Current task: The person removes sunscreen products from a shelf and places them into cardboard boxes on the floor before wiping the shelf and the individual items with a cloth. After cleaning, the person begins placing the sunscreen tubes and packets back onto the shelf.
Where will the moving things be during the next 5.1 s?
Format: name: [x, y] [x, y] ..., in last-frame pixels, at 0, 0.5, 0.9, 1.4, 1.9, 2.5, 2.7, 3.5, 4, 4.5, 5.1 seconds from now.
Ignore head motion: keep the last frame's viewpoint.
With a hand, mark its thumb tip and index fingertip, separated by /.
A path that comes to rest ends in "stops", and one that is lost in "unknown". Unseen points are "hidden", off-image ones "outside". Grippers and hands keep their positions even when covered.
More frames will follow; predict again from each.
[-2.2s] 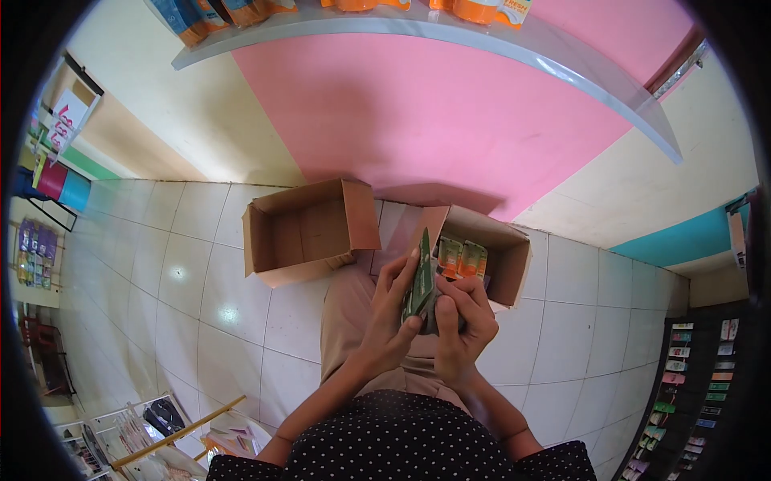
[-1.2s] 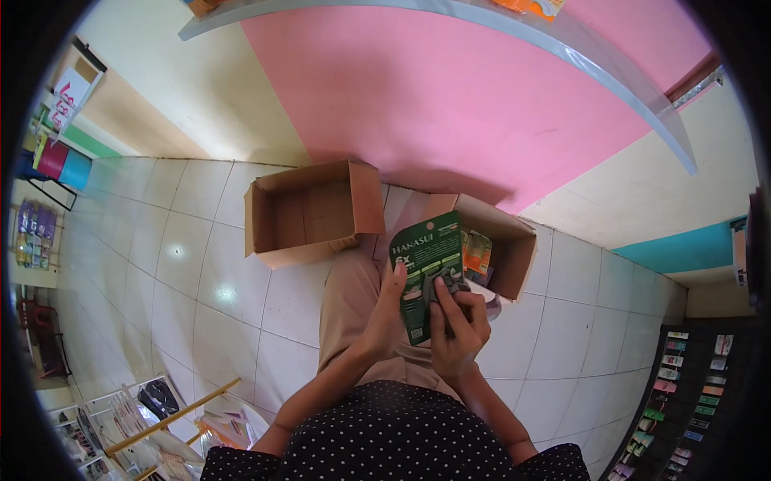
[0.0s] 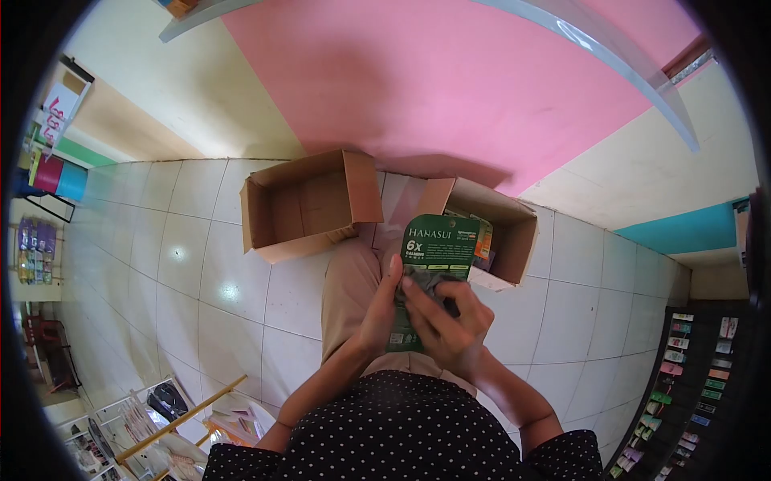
green and orange sunscreen pack: [431, 277] [411, 270] [409, 269] [408, 266] [411, 268] [394, 249] [402, 253] [413, 256] [414, 266] [377, 228] [457, 220]
gray cloth: [431, 290] [422, 290] [423, 270] [413, 251] [427, 226] [420, 290] [438, 252] [420, 256] [452, 213] [417, 289] [466, 319]
left hand: [387, 255]/[438, 261] [360, 249]/[425, 251] [358, 252]/[416, 252] [365, 253]/[416, 250] [382, 260]/[414, 241] [343, 233]/[409, 229] [350, 240]/[409, 235] [371, 249]/[416, 240] [379, 249]/[417, 234] [325, 213]/[392, 204] [432, 241]/[412, 179]
right hand: [413, 305]/[408, 284] [413, 308]/[410, 287] [413, 289]/[411, 265] [398, 277]/[396, 251] [410, 252]/[418, 220] [408, 306]/[401, 285] [423, 274]/[426, 247] [402, 278]/[397, 252] [434, 238]/[440, 207] [403, 309]/[399, 287] [454, 277]/[462, 249]

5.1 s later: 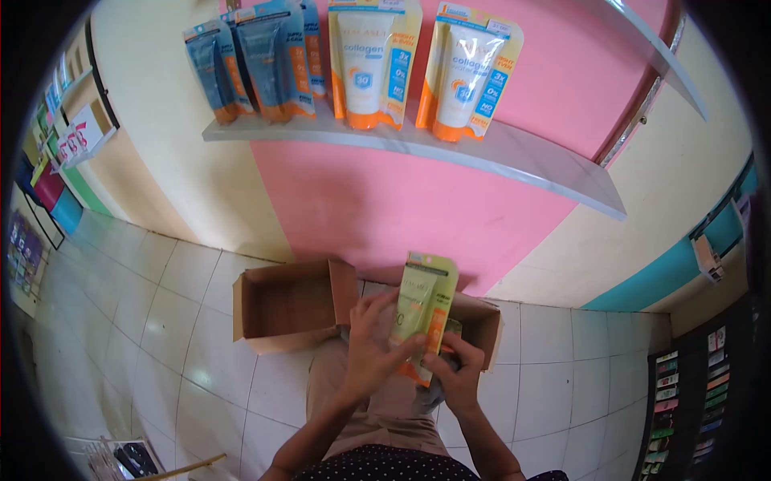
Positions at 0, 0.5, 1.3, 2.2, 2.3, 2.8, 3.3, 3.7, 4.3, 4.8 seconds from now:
green and orange sunscreen pack: [423, 316] [385, 323] [369, 340] [396, 346] [390, 348] [385, 375] [402, 373] [605, 131] [558, 107] [557, 109]
gray cloth: [434, 387] [454, 366] [410, 339] [430, 330] [431, 328] [416, 385] [389, 389] [376, 391] stops
left hand: [405, 332]/[389, 288] [388, 341]/[385, 308] [341, 329]/[393, 317] [369, 345]/[401, 337] [361, 345]/[391, 336] [362, 359]/[386, 353] [375, 360]/[391, 363] [362, 384]/[375, 395] [361, 383]/[375, 390] [361, 381]/[374, 388]
right hand: [422, 357]/[427, 337] [473, 339]/[458, 325] [406, 359]/[391, 334] [432, 336]/[425, 319] [431, 336]/[423, 323] [406, 350]/[407, 338] [401, 385]/[406, 360] [608, 147]/[617, 128] [541, 146]/[544, 118] [542, 162]/[553, 114]

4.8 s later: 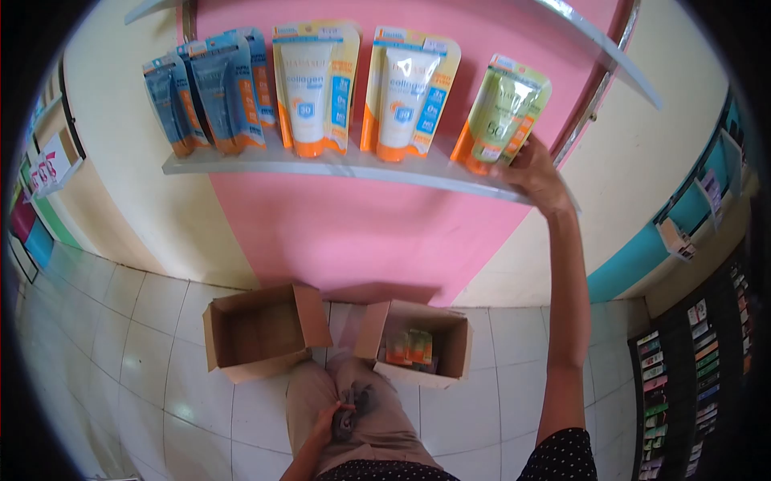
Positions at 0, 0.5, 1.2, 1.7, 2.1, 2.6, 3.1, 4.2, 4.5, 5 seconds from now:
green and orange sunscreen pack: [419, 346] [419, 346] [425, 335] [308, 384] [303, 378] [341, 386] [337, 371] stops
gray cloth: [351, 411] [360, 398] [360, 398] [360, 398] [358, 410] [348, 362] [396, 392] [371, 407] [381, 401] [390, 382]
left hand: [338, 401]/[352, 407] [349, 414]/[344, 396] [353, 385]/[345, 365] [282, 372]/[316, 366] [272, 366]/[317, 360] [317, 370]/[349, 365] [298, 363]/[351, 347] [311, 393]/[349, 353] [304, 387]/[344, 348] [290, 358]/[352, 346]
right hand: [487, 171]/[498, 123] [433, 333]/[441, 325] [425, 344]/[437, 341] [336, 406]/[348, 390] [352, 432]/[352, 421] [352, 367]/[348, 351] [400, 379]/[391, 369] [336, 405]/[363, 383] [347, 399]/[367, 379] [371, 387]/[377, 369]

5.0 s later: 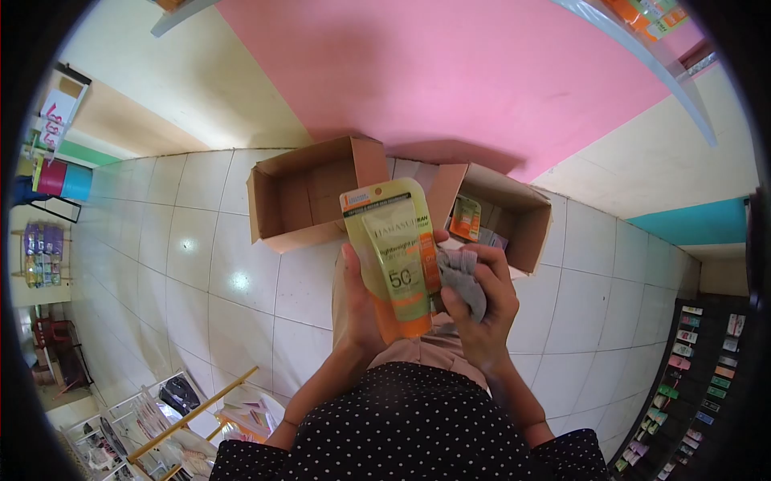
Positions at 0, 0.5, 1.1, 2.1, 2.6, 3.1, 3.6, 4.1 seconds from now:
green and orange sunscreen pack: [394, 260] [393, 252] [421, 243] [428, 274] [426, 268] [427, 267] [423, 261] [423, 260]
gray cloth: [464, 280] [474, 282] [460, 258] [456, 294] [456, 291] [460, 291] [460, 298] [460, 309]
left hand: [331, 241]/[422, 224] [389, 248]/[423, 213] [444, 284]/[423, 233] [445, 310]/[421, 258] [448, 307]/[421, 256] [443, 303]/[415, 251] [445, 304]/[410, 245] [449, 303]/[409, 243]
right hand: [442, 290]/[453, 265] [456, 288]/[464, 263] [445, 275]/[460, 244] [444, 317]/[459, 286] [443, 303]/[460, 286] [448, 307]/[462, 280] [444, 307]/[455, 280] [440, 313]/[453, 291]

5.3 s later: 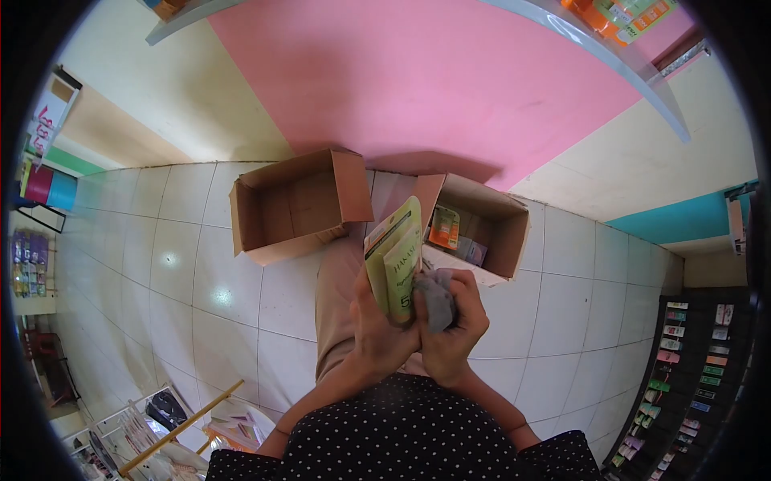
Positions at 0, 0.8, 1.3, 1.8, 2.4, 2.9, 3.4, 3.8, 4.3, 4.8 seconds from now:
green and orange sunscreen pack: [396, 265] [410, 265] [418, 271] [411, 262] stops
gray cloth: [436, 299] [441, 303] [445, 305] [436, 308] [441, 302] [434, 304] [437, 310] [438, 306] [433, 305] [436, 315]
left hand: [432, 304]/[373, 253] [441, 320]/[392, 258] [440, 317]/[402, 259] [446, 313]/[394, 247] [448, 310]/[397, 244] [445, 302]/[391, 234] [448, 308]/[395, 241] [446, 308]/[393, 242] [445, 308]/[389, 241] [448, 315]/[393, 246]
right hand: [417, 292]/[430, 282] [419, 300]/[434, 287] [426, 309]/[440, 286] [422, 309]/[432, 288] [421, 301]/[437, 286] [418, 304]/[433, 286] [418, 307]/[430, 286] [417, 309]/[429, 283] [416, 307]/[431, 283] [417, 315]/[426, 289]

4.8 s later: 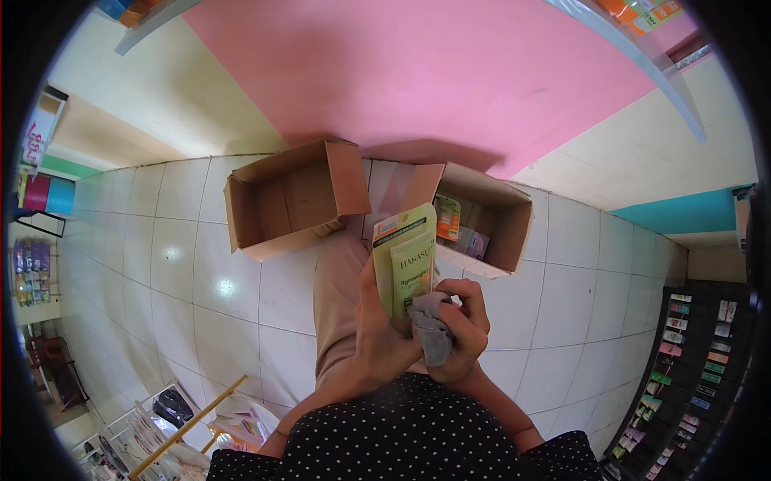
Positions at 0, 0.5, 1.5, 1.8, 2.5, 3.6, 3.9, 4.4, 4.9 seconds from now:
green and orange sunscreen pack: [405, 267] [412, 279] [425, 294] [407, 339] [414, 359] [417, 354] stops
gray cloth: [431, 326] [478, 312] [478, 306] [442, 354] [448, 380] stops
left hand: [445, 323]/[385, 253] [433, 322]/[389, 249] [430, 335]/[402, 251] [405, 373]/[416, 278] [410, 397]/[432, 317] [412, 395]/[432, 307] stops
right hand: [411, 324]/[420, 299] [490, 296]/[459, 289] [497, 293]/[475, 283] [444, 379]/[447, 345] [448, 384]/[439, 374] [451, 380]/[440, 366] [449, 382]/[441, 365] stops

